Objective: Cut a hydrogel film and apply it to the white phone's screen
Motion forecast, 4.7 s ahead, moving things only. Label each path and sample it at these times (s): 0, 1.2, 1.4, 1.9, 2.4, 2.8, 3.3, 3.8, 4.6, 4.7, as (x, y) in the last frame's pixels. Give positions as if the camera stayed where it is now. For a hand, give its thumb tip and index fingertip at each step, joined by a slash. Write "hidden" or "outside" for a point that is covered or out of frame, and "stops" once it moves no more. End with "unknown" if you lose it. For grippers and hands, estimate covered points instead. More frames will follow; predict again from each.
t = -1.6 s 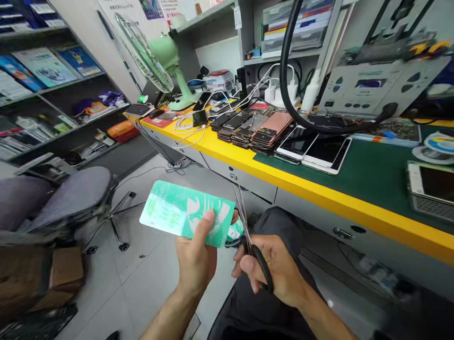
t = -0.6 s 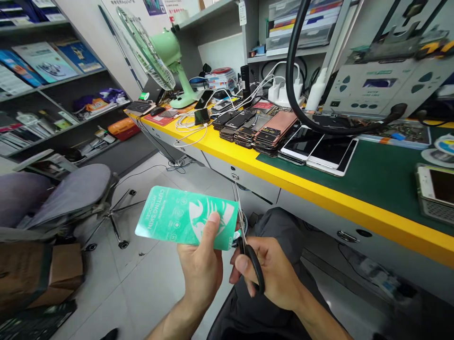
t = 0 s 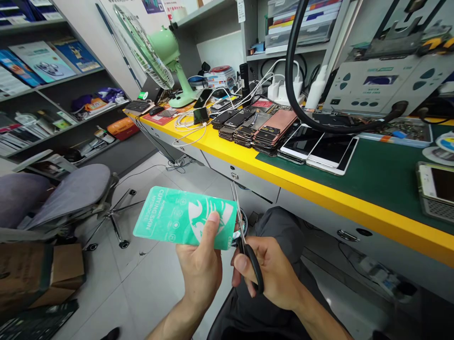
black-handled scissors: (243, 242) (231, 238) (229, 237) (231, 236) (231, 236) (231, 235) (230, 235) (229, 237) stops
left hand: (218, 212)/(217, 219) (211, 217)/(212, 233) (211, 217)/(213, 230) (212, 217)/(214, 226) unknown
right hand: (228, 267)/(235, 271) (216, 255)/(229, 269) (215, 253)/(228, 267) (217, 251)/(230, 266) (219, 250)/(229, 266) (217, 250)/(230, 265) (217, 251)/(230, 266) stops

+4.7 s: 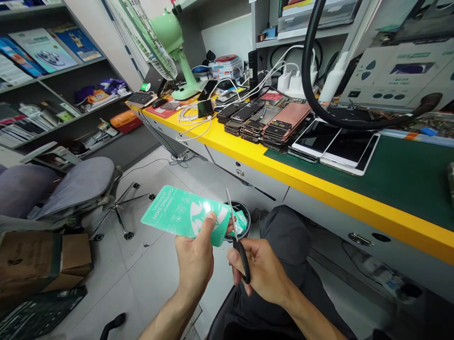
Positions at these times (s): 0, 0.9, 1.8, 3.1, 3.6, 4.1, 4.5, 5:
green hydrogel film sheet: (187, 214) (184, 212) (181, 209) (180, 205) (182, 204) (195, 199) (201, 198) (201, 196)
black-handled scissors: (236, 240) (236, 243) (231, 244) (219, 240) (217, 236) (219, 221) (223, 216) (225, 218)
left hand: (215, 212)/(218, 217) (213, 213)/(213, 216) (209, 212)/(208, 215) (203, 211)/(201, 215) (201, 210)/(201, 214) (209, 204)/(208, 208) (213, 204)/(212, 207) (214, 201)/(212, 206)
right hand: (223, 256)/(238, 275) (225, 256)/(240, 276) (221, 257)/(237, 278) (212, 251)/(224, 273) (210, 245)/(220, 268) (212, 226)/(218, 246) (216, 221)/(221, 240) (218, 222)/(223, 239)

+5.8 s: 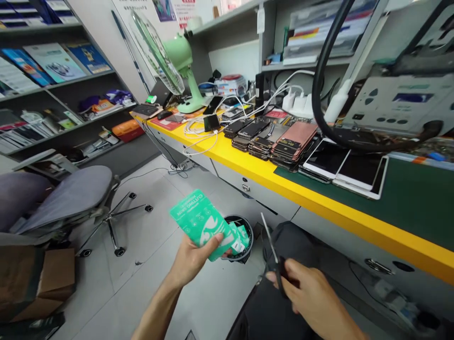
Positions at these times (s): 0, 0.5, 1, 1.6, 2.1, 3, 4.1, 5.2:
green hydrogel film sheet: (202, 224) (221, 245) (252, 234) (295, 210) (302, 209) (349, 209) (359, 218) outside
black-handled scissors: (277, 262) hidden hidden outside outside outside stops
left hand: (225, 234)/(224, 244) (255, 268)/(254, 274) (276, 247)/(279, 264) (337, 227)/(338, 236) (344, 225)/(344, 242) (399, 212)/(386, 221) (378, 215)/(414, 254) (421, 283)/(408, 291)

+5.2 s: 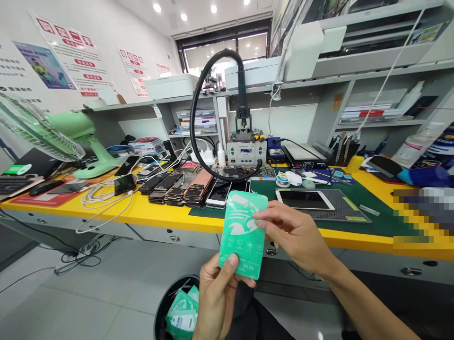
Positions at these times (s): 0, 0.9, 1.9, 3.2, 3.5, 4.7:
green hydrogel film sheet: (243, 233) (242, 232) (235, 240) (201, 234) (199, 234) (195, 246)
clear plastic film layer: hidden hidden hidden (240, 241) (237, 222) (270, 211)
left hand: (237, 253)/(244, 261) (232, 256)/(241, 249) (225, 244)/(240, 236) (194, 234)/(193, 235) (191, 240)/(190, 230) (188, 231)/(216, 230)
right hand: (259, 223)/(253, 222) (248, 246)/(254, 250) (256, 255)/(253, 259) (251, 237)/(248, 239) (251, 229)/(247, 230) (290, 226)/(286, 229)

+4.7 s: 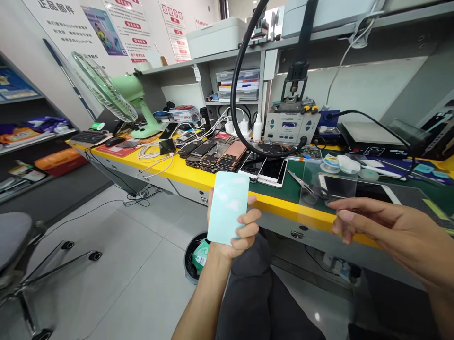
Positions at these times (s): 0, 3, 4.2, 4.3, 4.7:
green hydrogel film sheet: (228, 208) (325, 221) (315, 231) (313, 231) (291, 226)
clear plastic film layer: (328, 189) (444, 212) stops
left hand: (222, 193)/(249, 199) (295, 221)/(279, 189) (289, 233)/(304, 218) (291, 233)/(305, 219) (279, 223)/(284, 219)
right hand: (342, 213)/(330, 216) (391, 234)/(365, 235) (354, 230)/(344, 220) (352, 231)/(342, 222) (299, 249)/(294, 249)

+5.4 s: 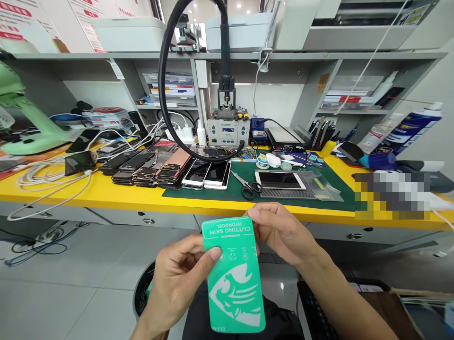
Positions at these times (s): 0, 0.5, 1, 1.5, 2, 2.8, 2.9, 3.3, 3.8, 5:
green hydrogel film sheet: (233, 274) (233, 277) (230, 278) (225, 239) (226, 217) (228, 245) (227, 246) (221, 234) (222, 236) (233, 254)
left hand: (220, 249)/(223, 252) (226, 250)/(228, 251) (226, 248)/(227, 251) (202, 236)/(217, 240) (197, 234)/(202, 229) (195, 261)/(207, 256) (196, 259)/(205, 254) (213, 238)/(216, 231) (217, 234)/(217, 243) (229, 249)/(231, 260)
right hand: (248, 211)/(249, 232) (248, 213)/(251, 236) (250, 215)/(247, 230) (253, 202)/(253, 211) (248, 218)/(249, 214) (261, 264)/(244, 246) (264, 266)/(245, 248) (238, 233)/(233, 248) (238, 232)/(235, 242) (242, 235)/(242, 249)

